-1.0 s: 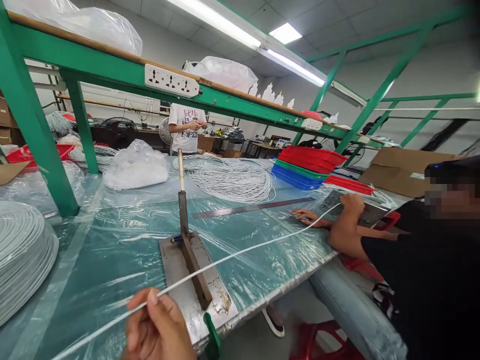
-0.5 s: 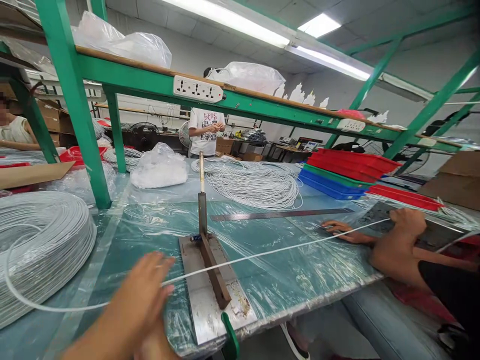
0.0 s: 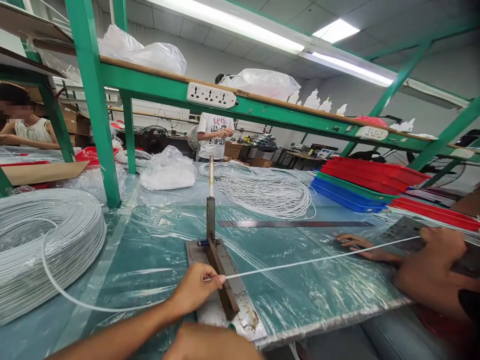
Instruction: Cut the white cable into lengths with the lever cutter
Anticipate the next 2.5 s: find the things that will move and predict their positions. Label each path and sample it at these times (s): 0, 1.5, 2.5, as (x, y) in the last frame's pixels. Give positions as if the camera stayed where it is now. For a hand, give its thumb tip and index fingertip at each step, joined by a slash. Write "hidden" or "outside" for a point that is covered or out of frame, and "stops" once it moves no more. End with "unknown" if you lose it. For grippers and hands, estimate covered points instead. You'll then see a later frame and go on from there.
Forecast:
white cable: (217, 278) (214, 274) (203, 267)
cutter lever with brass-coloured handle: (211, 194) (270, 291) (266, 298)
left hand: (224, 275)/(222, 290) (218, 273)/(210, 279) (218, 265)/(208, 274)

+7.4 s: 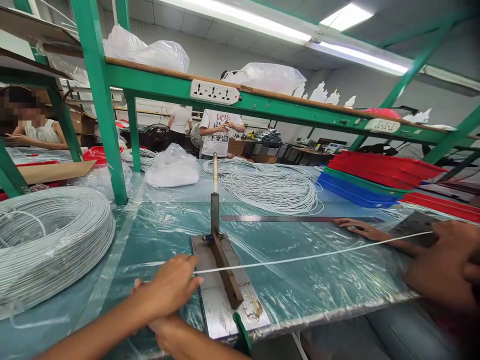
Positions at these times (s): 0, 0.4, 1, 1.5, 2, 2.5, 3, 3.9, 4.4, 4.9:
white cable: (197, 272) (218, 270) (215, 269) (224, 268) (223, 266) (225, 267) (223, 265) (216, 263) (230, 285) (206, 256)
cutter lever with brass-coloured handle: (215, 190) (215, 190) (215, 187) (254, 205) (271, 292) (273, 297) (273, 297) (270, 267) (229, 185) (219, 183)
left hand: (198, 277)/(200, 266) (220, 267)/(214, 281) (216, 270)/(220, 277) (226, 266)/(214, 270) (225, 264)/(215, 270) (225, 264)/(215, 270) (226, 264)/(214, 269) (227, 259)/(213, 269) (232, 281)/(220, 300) (210, 255)/(205, 278)

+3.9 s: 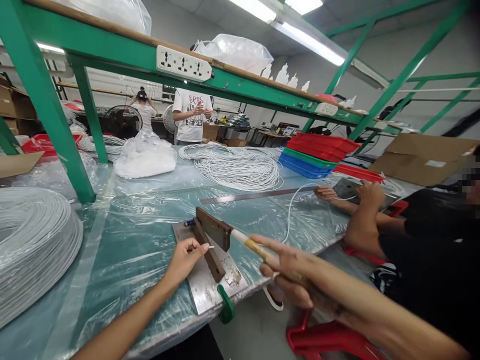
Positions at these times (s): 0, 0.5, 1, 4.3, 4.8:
white cable: (199, 248) (214, 267) (189, 245) (176, 267) (212, 254)
cutter lever with brass-coloured handle: (249, 243) (206, 169) (196, 169) (189, 177) (189, 177)
left hand: (210, 243)/(197, 254) (216, 263)/(206, 282) (192, 244)/(189, 267) (175, 270)/(176, 265) (208, 250)/(207, 261)
right hand: (264, 254)/(247, 241) (214, 130)/(201, 146) (187, 154)/(189, 150) (111, 278)/(101, 318) (156, 293)/(160, 270)

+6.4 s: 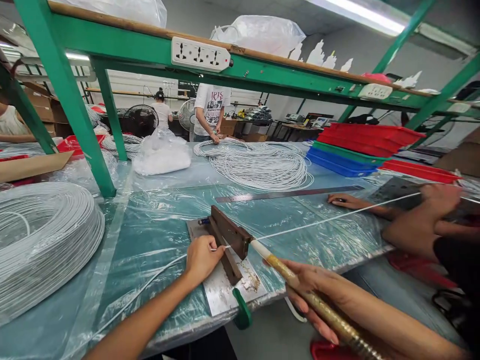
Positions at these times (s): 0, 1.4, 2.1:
white cable: (217, 249) (219, 261) (164, 225)
cutter lever with brass-coloured handle: (270, 258) (223, 169) (211, 168)
left hand: (222, 247)/(212, 254) (223, 259)/(220, 280) (171, 225)/(179, 244)
right hand: (285, 282)/(266, 267) (235, 127)/(215, 145) (195, 211)/(186, 201)

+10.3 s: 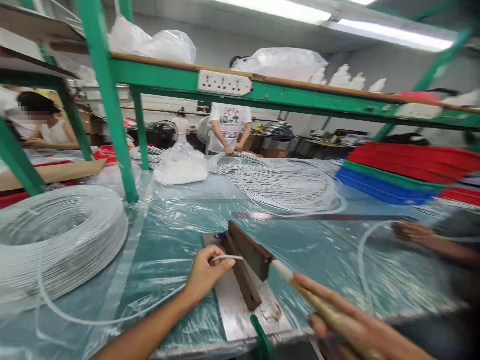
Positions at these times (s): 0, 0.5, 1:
white cable: (222, 258) (230, 276) (197, 245)
cutter lever with brass-coloured handle: hidden (236, 181) (224, 185)
left hand: (236, 259)/(226, 266) (225, 275)/(240, 297) (194, 244)/(206, 268)

